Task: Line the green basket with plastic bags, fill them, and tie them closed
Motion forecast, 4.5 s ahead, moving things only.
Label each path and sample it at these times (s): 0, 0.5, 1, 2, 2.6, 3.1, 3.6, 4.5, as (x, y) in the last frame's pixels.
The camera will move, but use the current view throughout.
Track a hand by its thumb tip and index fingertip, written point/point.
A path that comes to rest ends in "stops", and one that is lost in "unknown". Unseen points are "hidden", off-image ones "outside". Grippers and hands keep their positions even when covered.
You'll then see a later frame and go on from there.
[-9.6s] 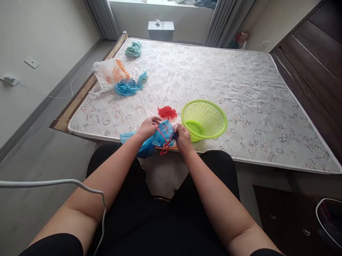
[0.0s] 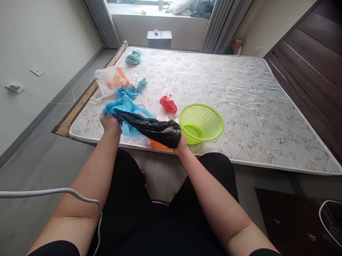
blue plastic bag with red drawstring: (124, 112) (115, 105) (121, 101) (141, 108) (130, 105) (139, 101) (181, 135) (198, 149)
black plastic bag: (155, 129) (152, 139) (158, 121) (158, 127) stops
left hand: (112, 106)/(113, 107) (96, 110)/(102, 102) (98, 102)/(112, 97) (140, 111)/(138, 112) (112, 103)/(121, 100) (113, 104)/(131, 101) (164, 134)/(170, 139) (184, 150)/(188, 160)
right hand: (176, 126)/(168, 123) (166, 136)/(166, 135) (170, 130)/(171, 124) (170, 132)/(171, 132) (172, 133)/(171, 136) (156, 140)/(162, 146) unknown

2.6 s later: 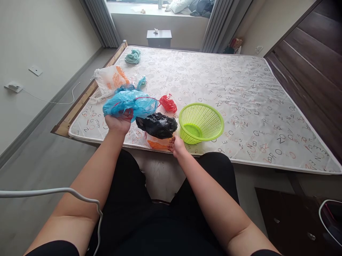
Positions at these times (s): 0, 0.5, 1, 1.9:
blue plastic bag with red drawstring: (130, 105) (138, 101) (180, 134) (197, 148)
left hand: (111, 102)/(120, 100) (112, 103)/(130, 100) (163, 133)/(170, 139) (184, 150)/(188, 159)
right hand: (172, 132)/(171, 136) (156, 140)/(162, 146) unknown

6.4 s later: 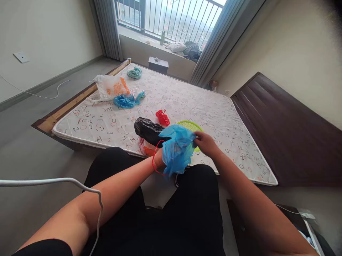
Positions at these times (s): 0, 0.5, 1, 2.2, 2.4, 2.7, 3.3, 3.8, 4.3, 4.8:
blue plastic bag with red drawstring: (177, 147) (183, 137) (181, 135) (187, 141) (187, 142) (187, 146) (188, 152) (185, 154) (183, 157) (182, 158)
green plastic basket: (192, 131) (192, 131) (192, 131) (192, 139) (192, 141) (188, 144) (188, 151) (189, 154) (187, 158) (186, 159)
left hand: (179, 155)/(184, 151) (176, 151)/(182, 148) (174, 150)/(178, 145) (178, 156)/(180, 143) (177, 152)/(178, 140) (175, 149)/(174, 138) (174, 150)/(175, 139) (171, 145)/(170, 136) (171, 144)/(171, 136) (172, 144)/(174, 137)
right hand: (191, 139)/(190, 138) (198, 136)/(199, 127) (181, 148)/(177, 144) (199, 147)/(201, 145) unknown

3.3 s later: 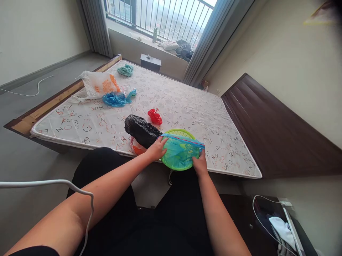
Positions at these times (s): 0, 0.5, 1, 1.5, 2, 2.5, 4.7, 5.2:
blue plastic bag with red drawstring: (180, 151) (178, 153) (175, 155) (174, 157) (173, 157) (174, 157) (182, 149) (181, 151)
green plastic basket: (178, 149) (179, 153) (177, 157) (176, 158) (175, 158) (176, 157) (181, 148) (181, 151)
left hand: (166, 149)/(167, 138) (164, 145)/(162, 135) (163, 143)/(164, 135) (164, 143)/(166, 136) (165, 144)/(168, 136) (163, 148)/(164, 137) (168, 157)/(169, 146) (165, 159)/(167, 151)
right hand: (193, 157)/(200, 146) (195, 153)/(195, 148) (192, 152)/(195, 146) (195, 151)/(191, 149) (191, 153)/(190, 145) (192, 150)/(192, 148) unknown

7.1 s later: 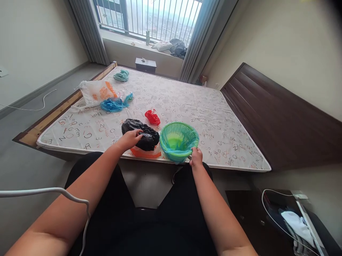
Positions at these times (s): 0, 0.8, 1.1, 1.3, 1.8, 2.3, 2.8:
left hand: (142, 135)/(143, 132) (158, 140)/(158, 138) (157, 143)/(157, 138) (158, 142)/(159, 138) (157, 140)/(159, 137) (160, 143)/(160, 139) (160, 144)/(160, 142)

